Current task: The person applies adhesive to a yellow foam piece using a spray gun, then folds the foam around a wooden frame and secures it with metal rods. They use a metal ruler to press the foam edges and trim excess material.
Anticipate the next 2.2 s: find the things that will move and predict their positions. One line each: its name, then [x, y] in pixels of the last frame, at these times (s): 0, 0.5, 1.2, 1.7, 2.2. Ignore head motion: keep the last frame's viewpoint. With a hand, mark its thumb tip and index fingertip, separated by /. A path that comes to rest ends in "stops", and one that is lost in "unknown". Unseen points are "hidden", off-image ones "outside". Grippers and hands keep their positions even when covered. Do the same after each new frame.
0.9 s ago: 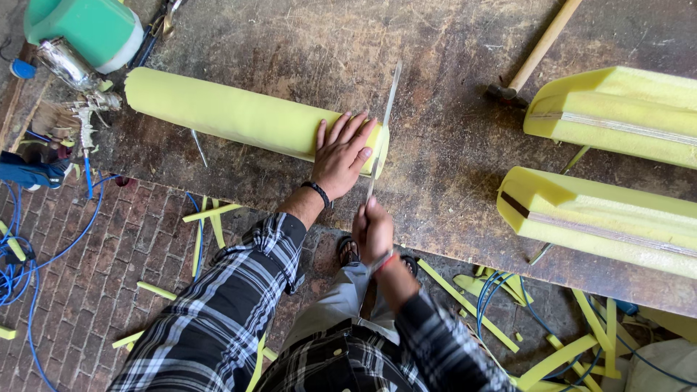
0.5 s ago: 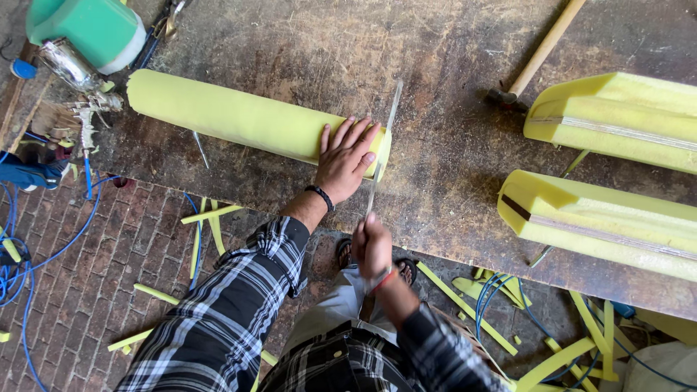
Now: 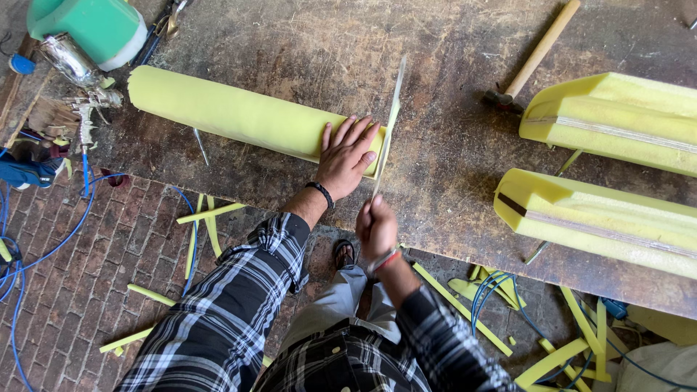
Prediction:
flat metal ruler-like blade: [390, 126] [444, 169] [386, 166] [401, 154] [349, 168]
small yellow foam offcut: [393, 112] [450, 156] [394, 146] [412, 135] hidden
left hand: [375, 149]/[380, 120] [380, 170]/[383, 120] [385, 167]/[382, 113] [401, 158]/[381, 109] [343, 160]/[346, 171]
right hand: [380, 196]/[370, 214] [425, 216]/[413, 222] [363, 215]/[360, 215] [378, 225]/[376, 227] [390, 235]/[387, 221]

